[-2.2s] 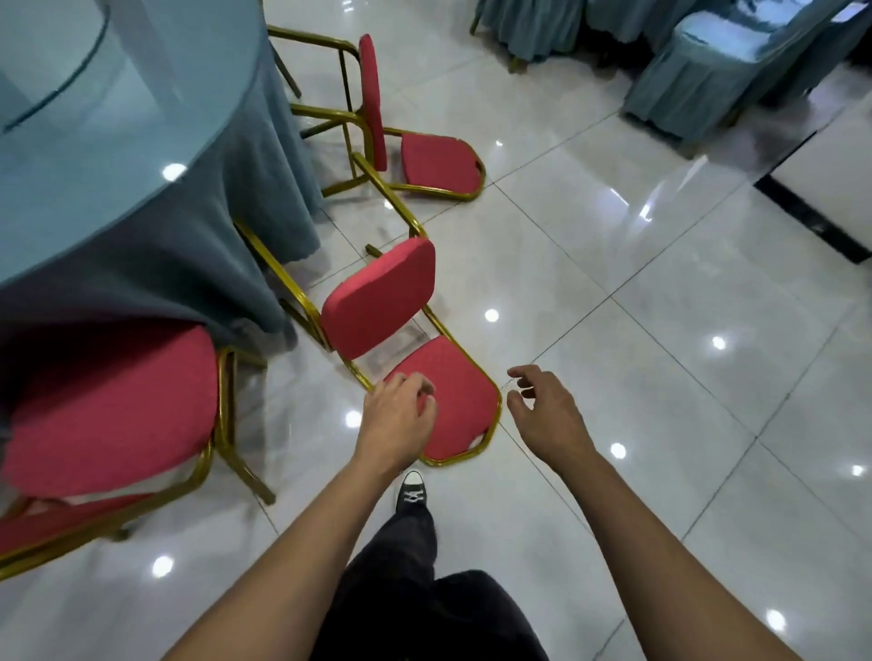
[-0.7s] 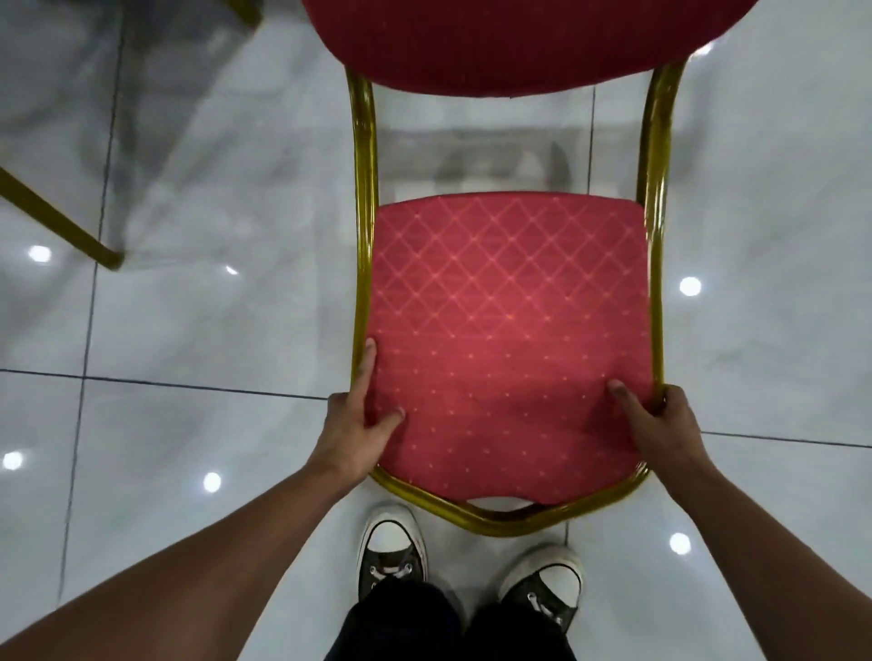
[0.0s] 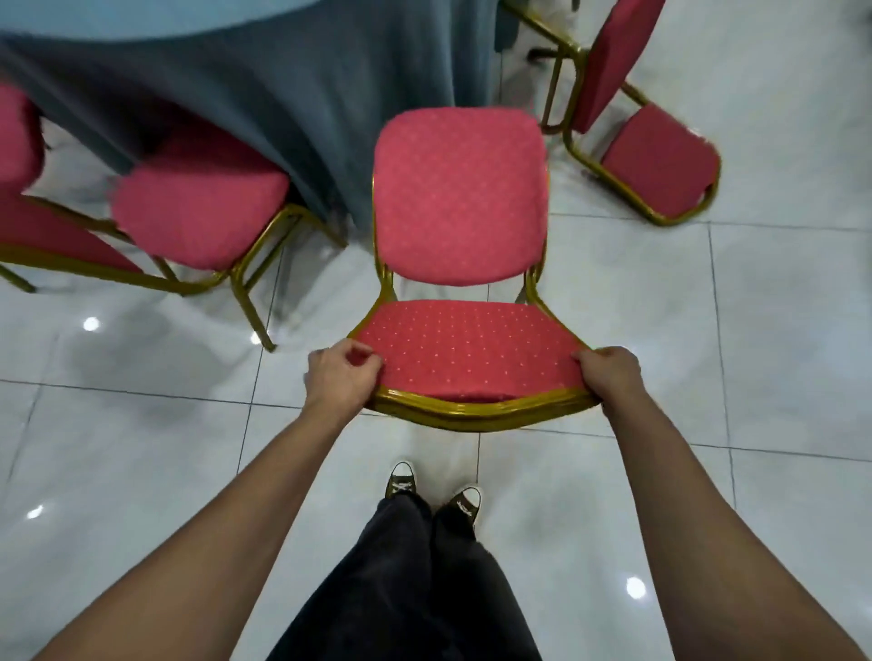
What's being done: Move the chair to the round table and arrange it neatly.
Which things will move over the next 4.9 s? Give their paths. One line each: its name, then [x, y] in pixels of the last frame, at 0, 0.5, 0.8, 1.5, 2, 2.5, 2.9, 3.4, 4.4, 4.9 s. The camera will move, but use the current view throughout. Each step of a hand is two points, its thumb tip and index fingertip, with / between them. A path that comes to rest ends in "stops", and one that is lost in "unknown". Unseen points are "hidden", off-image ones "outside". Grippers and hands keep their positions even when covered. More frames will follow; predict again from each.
red chair with gold frame: [466, 286] [456, 185] [460, 137] [432, 216] stops
red chair with gold frame: [627, 123] [627, 123] [627, 123] [627, 123] [627, 123] [627, 123] [627, 123] [627, 123] [637, 123] outside
left hand: [380, 351]/[377, 353] [404, 194]/[398, 191] [413, 102]/[408, 104] [762, 11]/outside outside outside outside outside [682, 181]/[654, 181] [801, 45]/[763, 70]
right hand: [576, 348]/[579, 362] [568, 211]/[582, 195] [567, 135]/[589, 104] [823, 43]/[823, 19] outside outside outside outside [709, 125]/[710, 129] outside

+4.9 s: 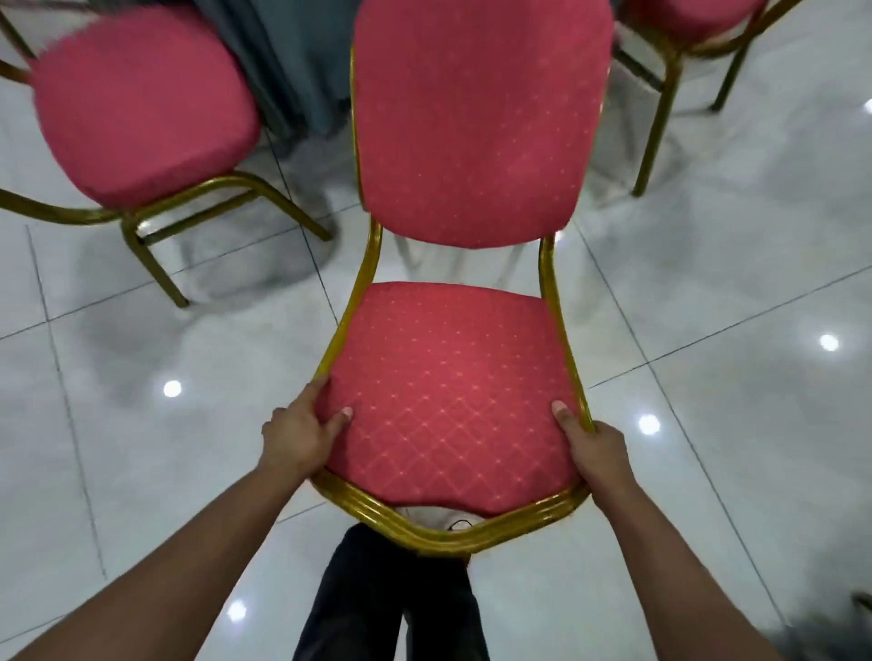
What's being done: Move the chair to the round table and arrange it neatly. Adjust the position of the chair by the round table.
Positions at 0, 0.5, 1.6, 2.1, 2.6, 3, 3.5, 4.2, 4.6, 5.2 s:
red chair with gold frame: [463, 273] [475, 278] [464, 71] outside outside outside outside outside outside outside
red chair with gold frame: [688, 27] [688, 27] [688, 27] [688, 27] [688, 27] [688, 27] [688, 27] [688, 27] [688, 27] outside
left hand: [353, 402]/[326, 374] [274, 421]/[311, 424] [475, 11]/outside outside outside outside outside outside outside outside
right hand: [557, 394]/[566, 426] [720, 416]/[715, 427] outside outside outside outside outside outside outside outside

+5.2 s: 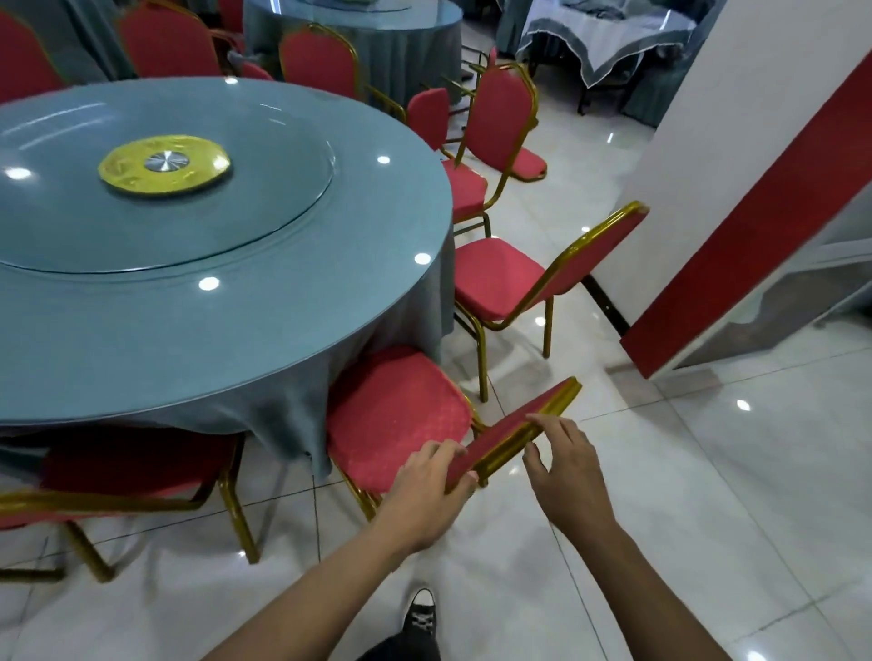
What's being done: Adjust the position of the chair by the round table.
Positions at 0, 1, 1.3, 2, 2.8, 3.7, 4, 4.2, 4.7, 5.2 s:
red chair with gold frame: [443, 429] [422, 430] [404, 408] [393, 386] [434, 369] stops
red chair with gold frame: [529, 277] [529, 277] [529, 277] [529, 277] [529, 277] [531, 274] [537, 284] [537, 295] [505, 274] [473, 254]
left hand: [481, 471]/[475, 448] [503, 448]/[464, 446] [448, 412]/[401, 400] [444, 375]/[410, 374] [599, 261]/[591, 252] [613, 216]/[597, 231] [645, 226]/[625, 242] [653, 235]/[629, 250] [612, 204]/[584, 206] [554, 192]/[534, 189]
right hand: [527, 443]/[530, 418] [563, 395]/[553, 361] [505, 369]/[504, 336] [491, 334]/[490, 314] [640, 261]/[635, 245] [655, 209]/[647, 198] [665, 213]/[658, 195] [665, 213]/[653, 196] [614, 185]/[599, 173] [564, 170]/[551, 155]

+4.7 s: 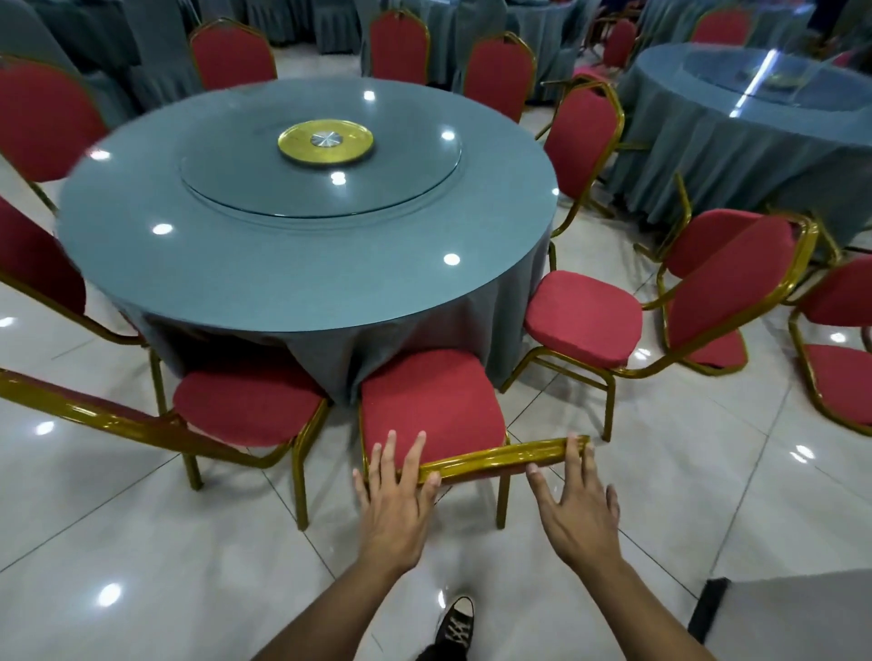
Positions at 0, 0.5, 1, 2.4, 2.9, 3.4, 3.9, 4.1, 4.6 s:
red chair with gold frame: [439, 433] [447, 383] [449, 377] [472, 372] stops
red chair with gold frame: [654, 311] [654, 311] [654, 311] [654, 311] [654, 311] [654, 294] [645, 305] [629, 299] [570, 281]
left hand: [432, 473]/[420, 433] [437, 379]/[427, 354] [455, 361]/[435, 346] [751, 276]/[746, 271] [821, 224]/[816, 222] [803, 214]/[791, 218] [825, 222]/[779, 239] [801, 213]/[757, 225] [709, 193]/[674, 203]
right hand: [536, 468]/[577, 434] [528, 376]/[559, 346] [551, 362]/[566, 322] [803, 275]/[796, 257] [864, 227]/[859, 210] [815, 207]/[798, 198] [812, 215]/[790, 199] [785, 209]/[764, 194] [706, 194]/[688, 176]

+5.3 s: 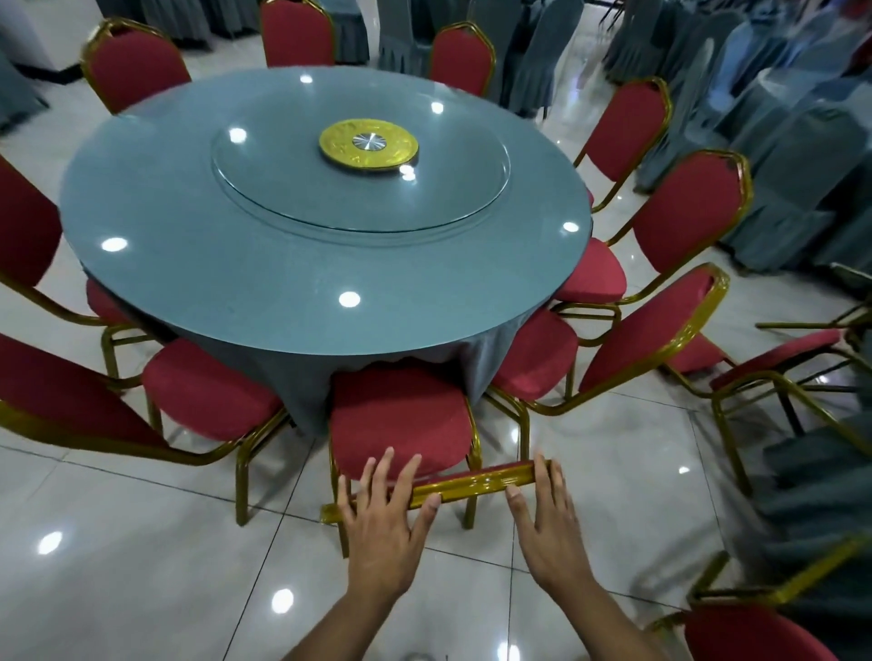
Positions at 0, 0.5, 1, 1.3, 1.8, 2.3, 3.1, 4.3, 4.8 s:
red chair with gold frame: [409, 450] [416, 427] [419, 441] [385, 469] stops
red chair with gold frame: [593, 348] [593, 348] [593, 348] [593, 348] [593, 348] [571, 338] [539, 344] [515, 376] [515, 376]
red chair with gold frame: [647, 238] [647, 238] [647, 238] [647, 238] [647, 238] [647, 238] [647, 238] [646, 235] [622, 238]
left hand: [433, 492]/[418, 457] [457, 442]/[438, 413] [547, 415]/[543, 415] [660, 376]/[662, 371] [707, 323]/[689, 298] [665, 332]/[664, 316] [710, 274]/[697, 266] [785, 173]/[761, 163] [740, 173]/[727, 157]
right hand: [515, 486]/[542, 447] [526, 431]/[548, 400] [615, 426]/[606, 396] [720, 372]/[710, 348] [745, 307]/[740, 289] [713, 266]/[705, 259] [752, 256]/[739, 239] [747, 145]/[735, 145] [720, 134]/[706, 132]

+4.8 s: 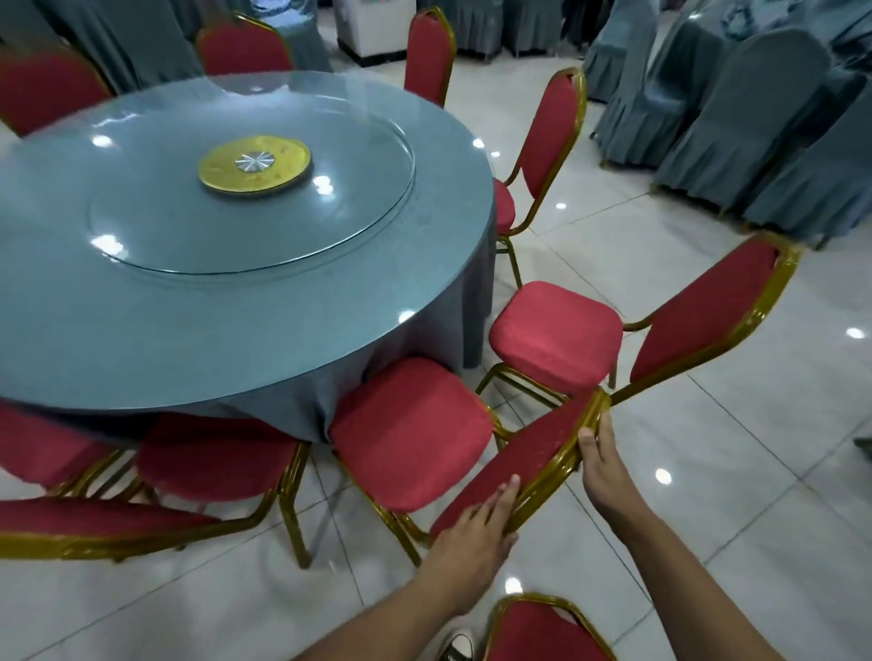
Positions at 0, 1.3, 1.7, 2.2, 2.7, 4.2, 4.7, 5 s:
red chair with gold frame: [463, 457] [408, 400] stops
red chair with gold frame: [627, 330] [627, 330] [627, 330] [627, 330] [651, 312] [568, 213] [608, 172] [618, 152]
left hand: [520, 528]/[519, 469] [589, 352]/[591, 347] [695, 294]/[701, 288] [806, 272]/[780, 260] [801, 272]/[750, 270] [609, 199]/[575, 208] [623, 154]/[611, 159] [622, 119]/[613, 122]
right hand: [579, 416]/[601, 393] [634, 321]/[624, 310] [755, 265]/[745, 254] [811, 256]/[800, 243] [797, 234]/[778, 221] [614, 175]/[593, 163] [636, 139]/[618, 132] [632, 108]/[618, 99]

